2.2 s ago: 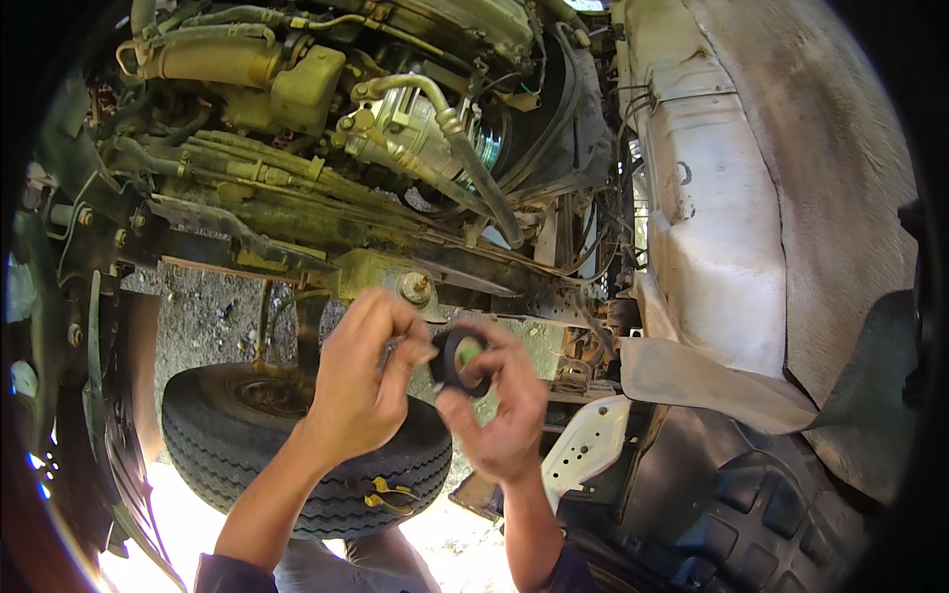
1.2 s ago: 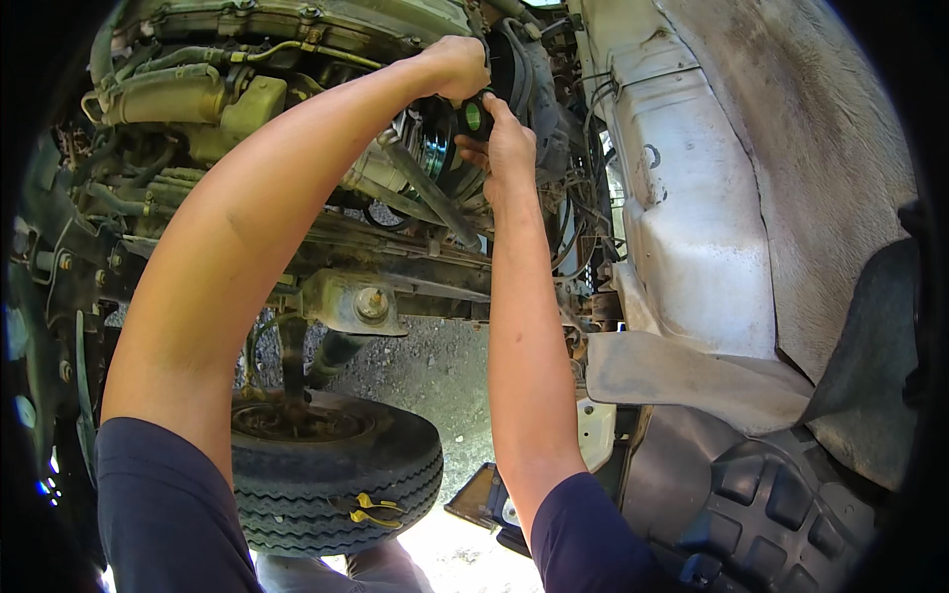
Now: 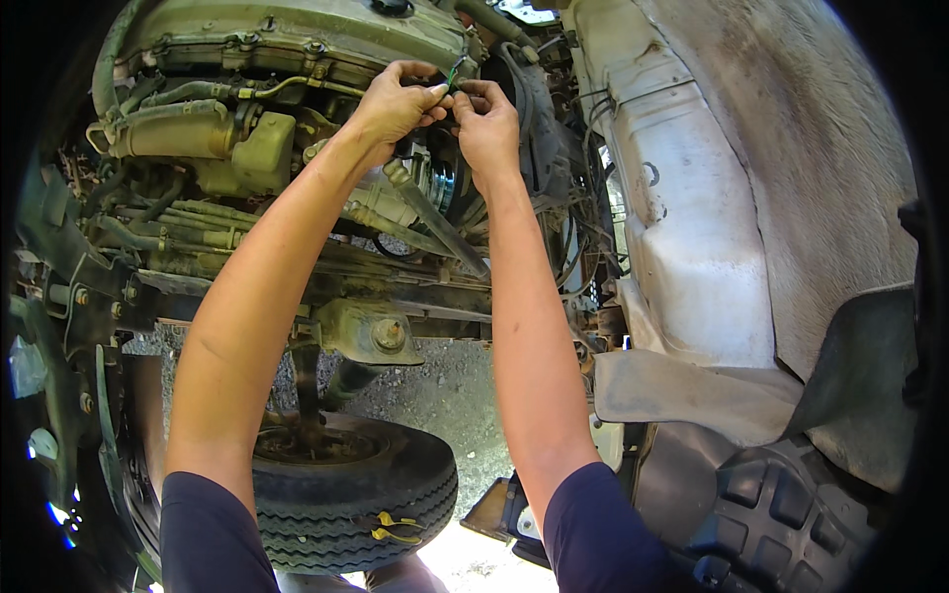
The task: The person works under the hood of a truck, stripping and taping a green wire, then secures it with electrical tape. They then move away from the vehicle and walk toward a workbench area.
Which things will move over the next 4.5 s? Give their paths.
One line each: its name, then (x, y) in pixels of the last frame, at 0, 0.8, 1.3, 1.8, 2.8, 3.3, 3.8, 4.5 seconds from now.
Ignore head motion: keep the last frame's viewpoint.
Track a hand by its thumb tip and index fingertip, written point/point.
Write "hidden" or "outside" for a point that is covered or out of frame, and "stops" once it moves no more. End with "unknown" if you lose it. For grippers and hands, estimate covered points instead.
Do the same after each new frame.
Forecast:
black electrical tape roll: (463, 110) (456, 71) (477, 104) (472, 100) (431, 69) (433, 60) (488, 94) (488, 96)
left hand: (444, 85)/(432, 74) (432, 94)/(438, 77) (434, 92)/(451, 81) (441, 82)/(443, 83) (447, 93)/(451, 105) (443, 93)/(441, 91) (440, 85)/(440, 95) (447, 81)/(453, 82)
right hand: (453, 92)/(458, 89) (445, 64)/(469, 63) (460, 98)/(472, 85) (460, 96)/(469, 78) (459, 84)/(455, 77) (434, 59)/(453, 65) (465, 84)/(484, 81) (472, 98)/(486, 95)

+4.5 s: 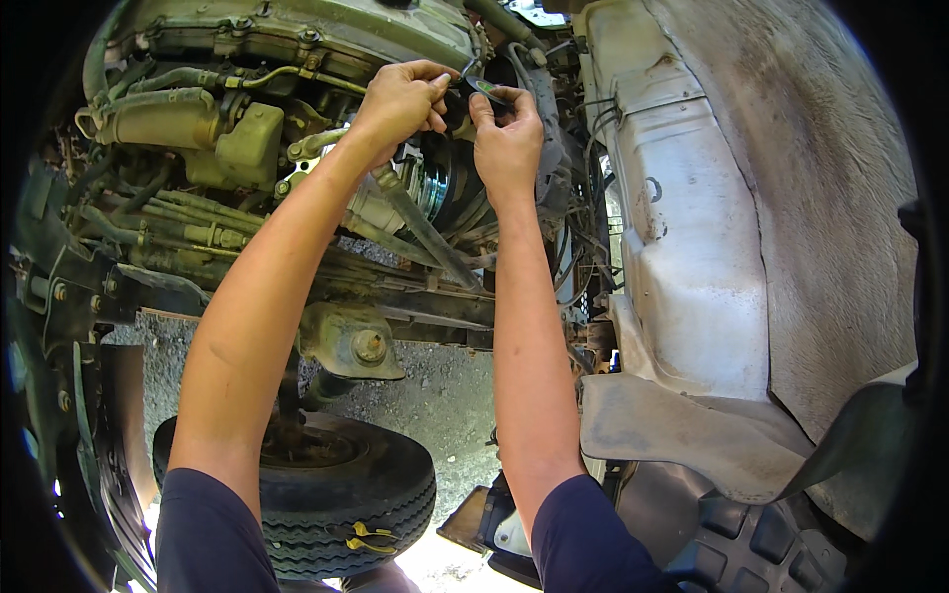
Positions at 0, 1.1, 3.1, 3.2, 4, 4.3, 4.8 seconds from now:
black electrical tape roll: (491, 98) (461, 90) (467, 105) (466, 103) (468, 82) (464, 77) (447, 43)
green wire with black sleeve: (461, 76) (455, 67) (467, 78) (467, 78) (462, 54) (460, 52) (465, 69)
left hand: (448, 79)/(455, 80) (454, 77)/(456, 86) (459, 78)/(452, 89) (459, 79)/(452, 89) (455, 60)/(456, 71) (458, 60)/(458, 71) (460, 69)/(458, 77)
right hand: (473, 98)/(489, 96) (469, 73)/(462, 72) (477, 93)/(482, 93) (478, 93)/(484, 93) (475, 70)/(478, 74) (471, 70)/(467, 69) (479, 56)/(464, 51)

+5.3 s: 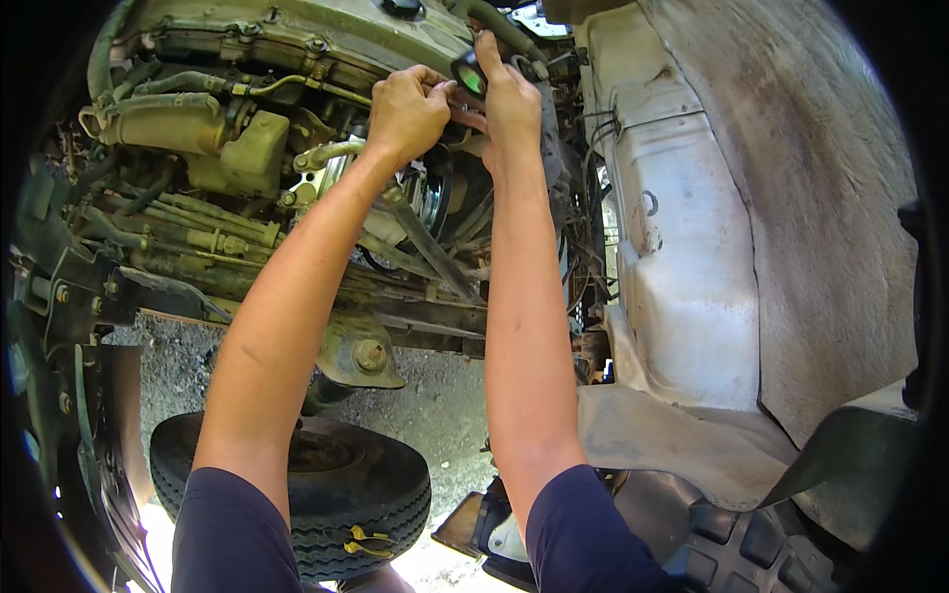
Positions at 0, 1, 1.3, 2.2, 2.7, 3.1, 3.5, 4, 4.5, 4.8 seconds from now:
black electrical tape roll: (470, 74) (450, 73) (440, 53) (460, 88) (452, 53) (468, 93) (441, 61) (433, 69) (460, 93) (459, 131)
green wire with black sleeve: (452, 87) (461, 61) (461, 80) (460, 63) (458, 85) (454, 71) (459, 68) (458, 71) (456, 73) (474, 74)
left hand: (450, 83)/(443, 89) (449, 75)/(451, 87) (455, 82)/(451, 91) (449, 72)/(452, 86) (451, 79)/(443, 88) (445, 70)/(447, 85) (452, 74)/(452, 88) (451, 88)/(440, 90) (446, 73)/(440, 86) (473, 74)/(453, 82)
right hand: (484, 43)/(468, 62) (461, 67)/(457, 67) (476, 62)/(455, 59) (470, 72)/(471, 79) (494, 42)/(470, 44) (479, 74)/(466, 86) (471, 73)/(468, 67) (426, 42)/(444, 54) (470, 80)/(459, 95) (460, 91)/(466, 99)

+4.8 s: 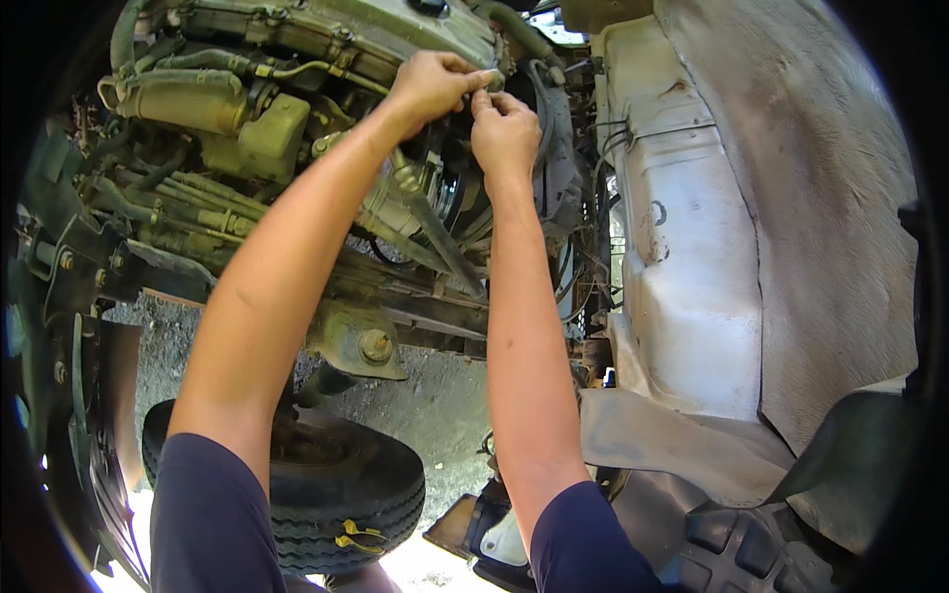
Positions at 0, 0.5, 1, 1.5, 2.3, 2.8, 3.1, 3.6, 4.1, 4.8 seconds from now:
black electrical tape roll: (478, 128) (474, 205) (470, 301) (412, 457) (373, 491) (375, 492) (373, 493) (363, 514) (374, 522) (348, 546)
green wire with black sleeve: (494, 74) (474, 72) (453, 70) (429, 69) (445, 113) (466, 101) (466, 105) (470, 103) (466, 105) hidden
left hand: (493, 74)/(473, 81) (471, 64)/(458, 58) (452, 60)/(446, 47) (405, 84)/(394, 62) (405, 106)/(400, 99) (458, 120)/(438, 106) (457, 120)/(431, 110) (458, 117)/(435, 108) (215, 352)/(205, 335) (200, 467)/(188, 455)
right hand: (480, 90)/(484, 99) (467, 80)/(454, 98) (467, 316)/(453, 306) (403, 462)/(408, 464) (358, 489)/(371, 488) (359, 493)/(369, 495) (359, 494)/(371, 495) (352, 514)/(362, 514) (362, 524)/(376, 522) (337, 552)/(355, 530)

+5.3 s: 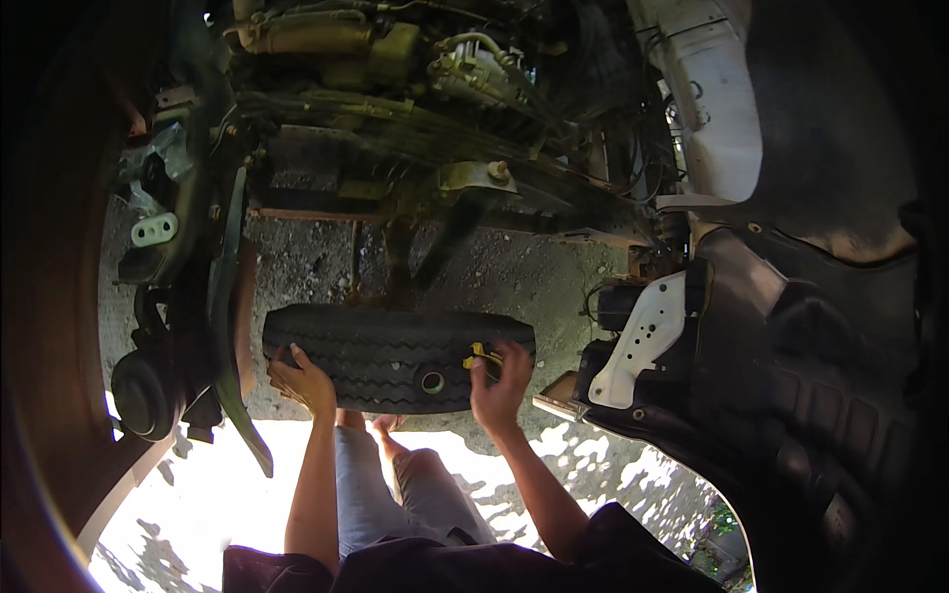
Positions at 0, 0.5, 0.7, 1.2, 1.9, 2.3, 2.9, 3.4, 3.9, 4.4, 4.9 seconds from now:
left hand: (295, 346)/(281, 350) (290, 323)/(277, 341) (288, 321)/(274, 339) (290, 324)/(275, 339) (299, 325)/(284, 338) stops
right hand: (476, 360)/(498, 342) (523, 317)/(529, 325) (518, 320)/(530, 326) (519, 327)/(529, 331) stops

